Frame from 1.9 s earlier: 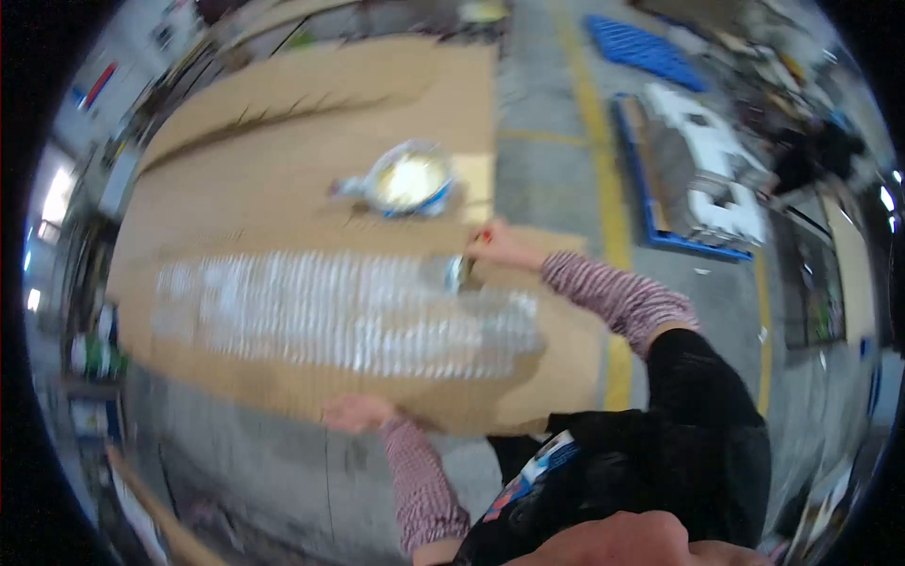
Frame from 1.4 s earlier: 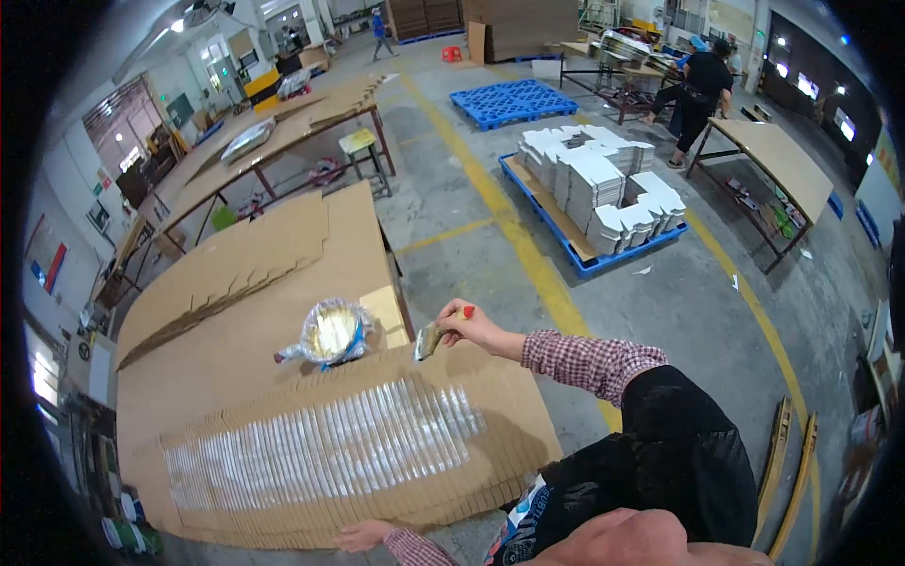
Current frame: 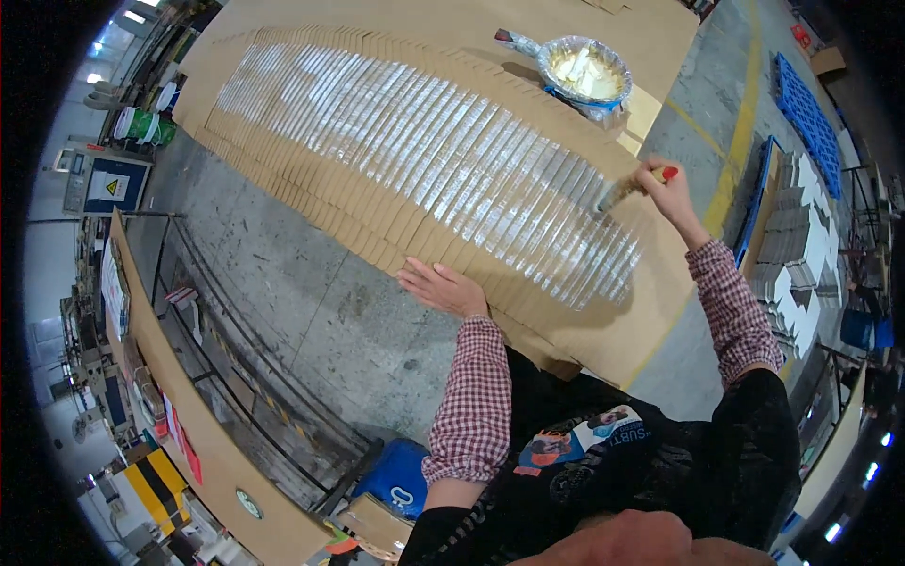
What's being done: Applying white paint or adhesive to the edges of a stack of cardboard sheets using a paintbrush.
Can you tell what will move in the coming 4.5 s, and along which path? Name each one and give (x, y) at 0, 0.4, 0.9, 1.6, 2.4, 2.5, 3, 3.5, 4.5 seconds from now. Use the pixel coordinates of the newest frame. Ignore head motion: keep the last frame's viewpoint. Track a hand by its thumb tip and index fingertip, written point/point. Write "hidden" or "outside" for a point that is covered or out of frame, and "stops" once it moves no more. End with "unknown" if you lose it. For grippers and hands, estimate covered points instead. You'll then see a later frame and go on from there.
paintbrush with red-tipped wooden handle: (629, 185) (615, 206) (600, 182) (551, 115) (490, 84) (473, 77) (624, 43) (602, 66) (648, 223)
right hand: (633, 171)/(636, 178) (615, 190)/(618, 188) (603, 172)/(605, 174) (565, 104)/(569, 115) (501, 71)/(505, 82) (488, 63)/(492, 71) (637, 35)/(636, 37) (603, 48)/(608, 54) (667, 220)/(667, 220)

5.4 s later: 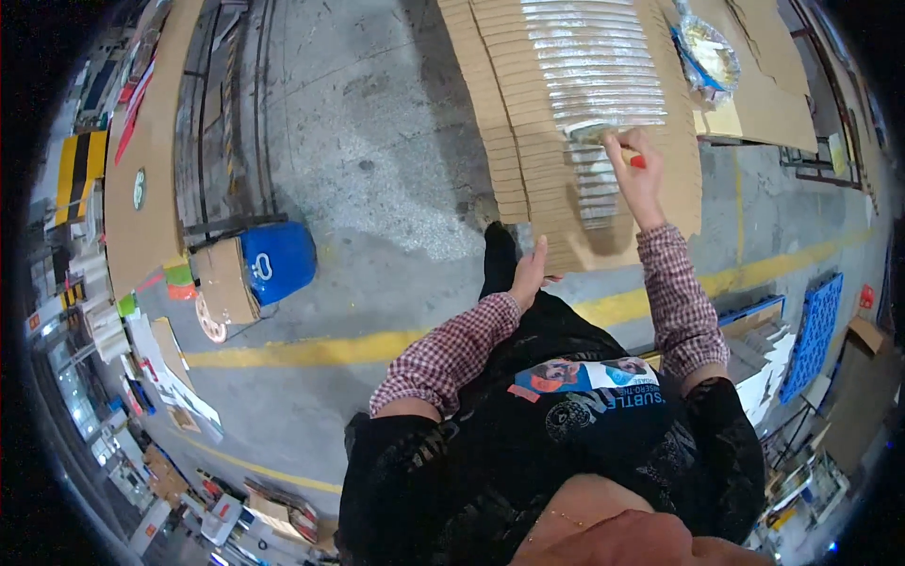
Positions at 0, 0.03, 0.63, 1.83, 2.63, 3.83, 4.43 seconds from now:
paintbrush with red-tipped wooden handle: (605, 141) (601, 143) (606, 245) (662, 192) (672, 140) (672, 111) (680, 195)
left hand: (543, 240)/(558, 261) (543, 239)/(558, 261) (540, 236)/(558, 259) (534, 235)/(547, 254) (505, 105)/(484, 85) stops
right hand: (609, 147)/(615, 152) (605, 144)/(610, 148) (608, 252)/(615, 256) (671, 187)/(673, 197) (685, 138)/(684, 146) (687, 110)/(678, 112) (693, 189)/(686, 191)

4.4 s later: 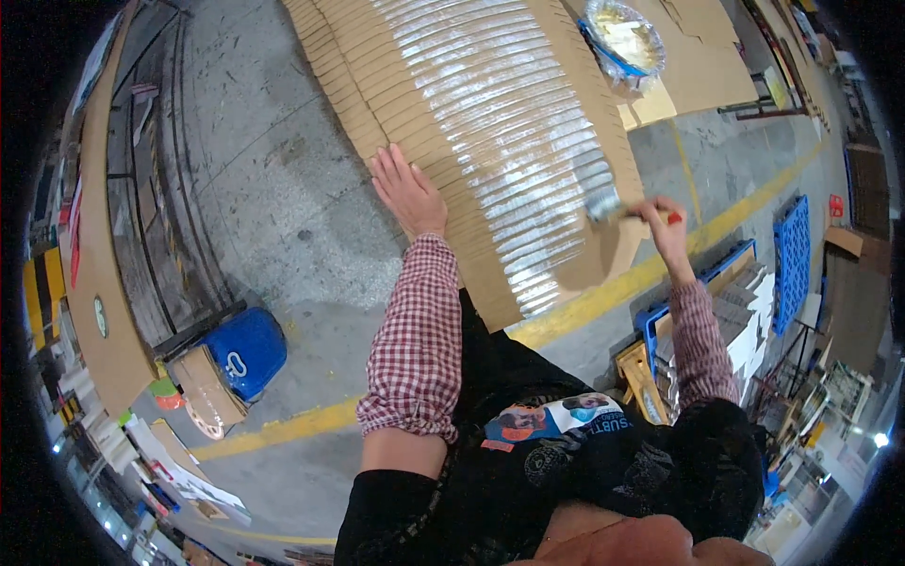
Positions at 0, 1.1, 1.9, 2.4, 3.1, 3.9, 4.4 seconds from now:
paintbrush with red-tipped wooden handle: (628, 211) (533, 163) (625, 198) (630, 219) (630, 277) (597, 324) (571, 257)
left hand: (415, 167)/(392, 146) (419, 163)/(397, 141) (450, 302)/(457, 303) (476, 290)/(492, 299) (469, 292)/(486, 300) (469, 291)/(489, 296) (464, 274)/(483, 274)
right hand: (641, 202)/(634, 204) (538, 164)/(536, 164) (638, 201)/(634, 203) (644, 223)/(641, 225) (633, 279)/(636, 280) (601, 332)/(603, 330) (574, 268)/(578, 265)

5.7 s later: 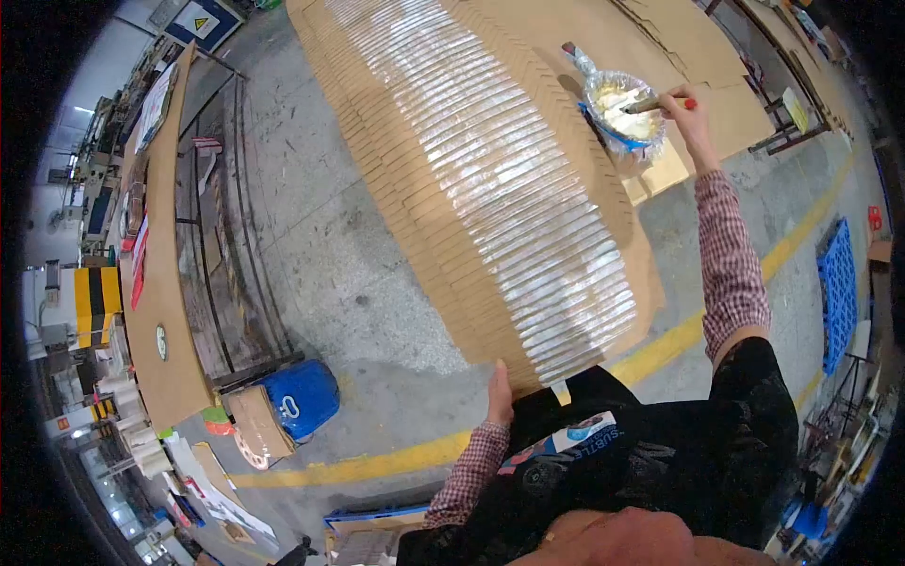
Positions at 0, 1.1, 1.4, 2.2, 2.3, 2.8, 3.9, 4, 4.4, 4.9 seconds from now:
paintbrush with red-tipped wooden handle: (652, 105) (662, 114) (677, 243) (629, 353) (625, 389) (655, 341) (668, 367) (670, 361) (637, 348) (594, 393)
right hand: (663, 93)/(665, 95) (669, 100)/(669, 106) (693, 243)/(690, 245) (636, 362)/(639, 364) (629, 387)/(632, 389) (664, 335)/(665, 339) (677, 358)/(673, 363) (685, 357)/(680, 364) (649, 352)/(652, 359) (594, 395)/(603, 395)

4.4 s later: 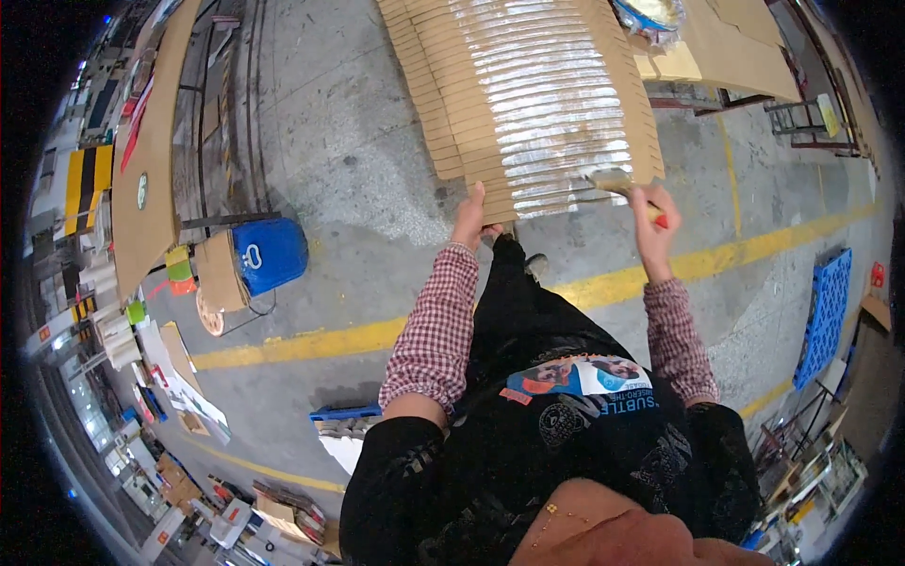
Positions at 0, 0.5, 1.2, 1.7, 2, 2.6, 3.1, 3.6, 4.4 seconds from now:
paintbrush with red-tipped wooden handle: (626, 190) (573, 228) (621, 113) (634, 136) (641, 183) (580, 132) (610, 60) (724, 118) (815, 139)
plastic-lined blue glue pot with handle: (649, 17) (649, 17) (649, 17) (649, 17) (649, 17) (649, 17) (649, 17) (649, 17) (592, 16)
left hand: (479, 180)/(497, 199) (481, 181)/(501, 199) (483, 185)/(503, 205) (481, 190)/(501, 212) (482, 193)/(501, 215) (485, 191)/(504, 215) (468, 204)/(480, 207) (546, 70)/(542, 73) outside
right hand: (640, 195)/(642, 208) (573, 229)/(582, 234) (633, 114)/(634, 122) (647, 138)/(649, 146) (650, 171)/(653, 182) (584, 143)/(590, 144) (622, 60)/(624, 69) (741, 125)/(736, 129) (832, 158)/(830, 155)

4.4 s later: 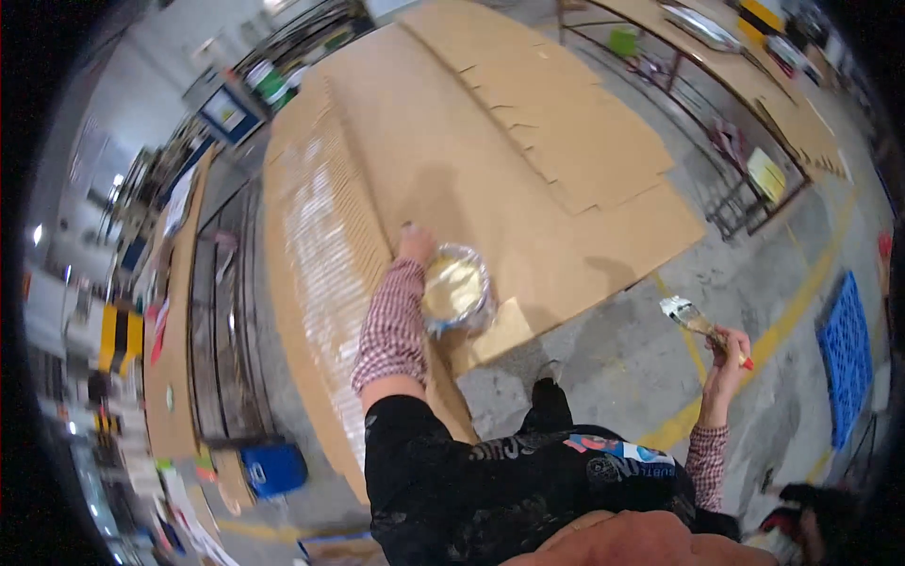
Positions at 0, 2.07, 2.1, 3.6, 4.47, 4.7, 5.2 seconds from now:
paintbrush with red-tipped wooden handle: (703, 327) (794, 226) (793, 224) (722, 145) (735, 124) (742, 153) (709, 189)
plastic-lined blue glue pot with handle: (454, 287) (602, 158) (601, 164) (667, 224) (676, 222) (686, 227) (718, 213)
left hand: (430, 241)/(429, 240) (631, 197)/(630, 191) (622, 207)/(621, 201) (687, 255)/(687, 262) (700, 258)/(695, 266) (714, 266)/(700, 276) (841, 344)/(844, 363)
right hand: (733, 335)/(730, 333) (807, 233)/(800, 227) (810, 233)/(804, 228) (734, 128)/(728, 132) (740, 100)/(731, 106) (741, 133)/(732, 140) (708, 184)/(697, 177)

